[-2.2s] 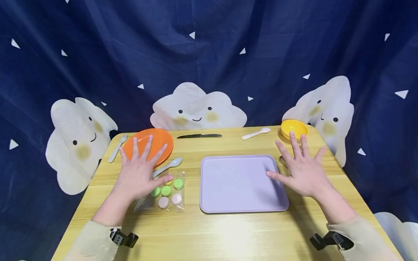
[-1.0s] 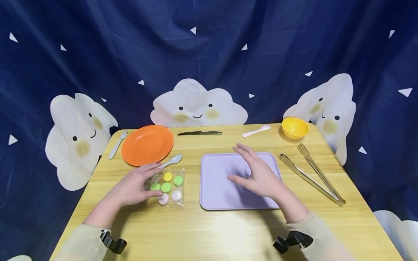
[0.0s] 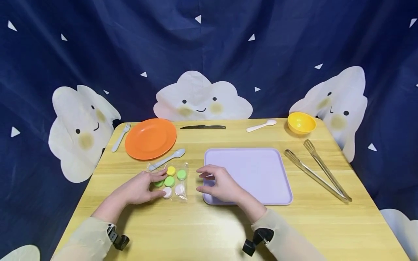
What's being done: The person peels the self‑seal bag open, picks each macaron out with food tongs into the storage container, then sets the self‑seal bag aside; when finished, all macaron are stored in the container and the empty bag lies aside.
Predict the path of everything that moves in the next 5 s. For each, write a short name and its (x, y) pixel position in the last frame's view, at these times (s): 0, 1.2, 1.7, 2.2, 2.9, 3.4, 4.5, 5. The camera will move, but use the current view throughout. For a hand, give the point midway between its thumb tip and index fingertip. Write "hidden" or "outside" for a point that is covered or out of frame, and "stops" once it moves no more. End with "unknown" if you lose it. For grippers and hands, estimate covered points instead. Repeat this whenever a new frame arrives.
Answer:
right hand: (195, 182) (179, 200) (179, 199) (180, 197) (179, 199) (180, 197) (177, 196) (175, 199)

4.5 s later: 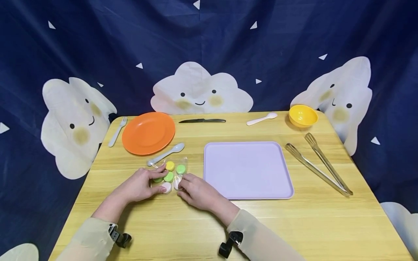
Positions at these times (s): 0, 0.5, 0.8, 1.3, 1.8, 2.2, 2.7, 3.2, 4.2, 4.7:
right hand: (177, 193) (175, 196) (178, 196) (181, 196) (181, 194) (181, 195) (180, 194) (182, 193) (180, 191) (183, 186)

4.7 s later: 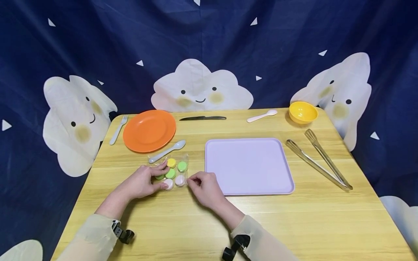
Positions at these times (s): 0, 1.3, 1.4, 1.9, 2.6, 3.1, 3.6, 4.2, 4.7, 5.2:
left hand: (168, 178) (168, 180) (167, 180) (168, 180) (167, 179) (167, 179) (167, 179) (165, 174) (163, 175) (159, 173)
right hand: (185, 183) (185, 173) (186, 171) (184, 164) (183, 166) (190, 162) (187, 170) (189, 175) unknown

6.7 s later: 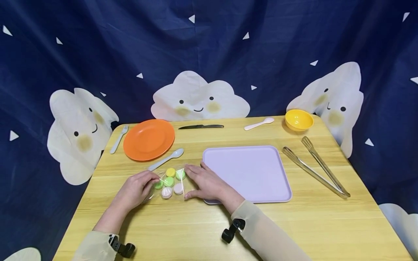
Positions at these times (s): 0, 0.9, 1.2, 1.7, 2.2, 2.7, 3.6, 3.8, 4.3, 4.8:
metal food tongs: (318, 170) (318, 170) (318, 170) (318, 170) (317, 168) (311, 155) (263, 156) (253, 160) (232, 173) (219, 178)
right hand: (183, 183) (241, 149) (280, 144) (315, 158) (314, 170) (308, 159) (264, 160) (254, 165) (230, 176) (216, 182)

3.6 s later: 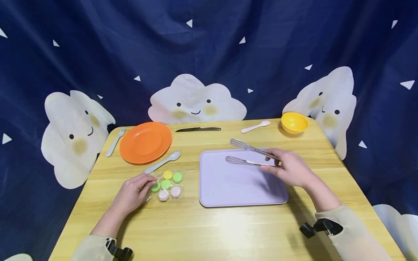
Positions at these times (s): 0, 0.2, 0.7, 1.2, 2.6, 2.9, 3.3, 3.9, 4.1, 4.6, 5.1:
metal food tongs: (260, 158) (250, 162) (229, 175) (216, 180) (208, 175) (206, 175) (210, 175) (236, 163) (245, 160) (251, 162) (239, 166)
green macaron: (178, 178) (178, 178) (178, 178) (178, 178) (178, 178) (178, 176) (182, 176) (207, 162) (217, 158) (224, 158) (224, 158)
right hand: (261, 162) (252, 167) (227, 178) (213, 185) (204, 177) (203, 180) (208, 177) (234, 167) (243, 164) (249, 164) (236, 169)

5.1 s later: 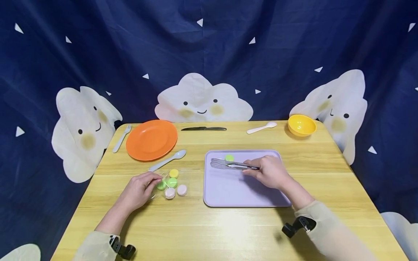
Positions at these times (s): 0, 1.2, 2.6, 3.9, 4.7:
metal food tongs: (245, 167) (210, 184) (255, 159) (248, 171) (212, 178)
pale pink macaron: (182, 190) (182, 189) (227, 157) (244, 158) (244, 158)
right hand: (242, 170) (208, 187) (253, 163) (246, 174) (209, 182)

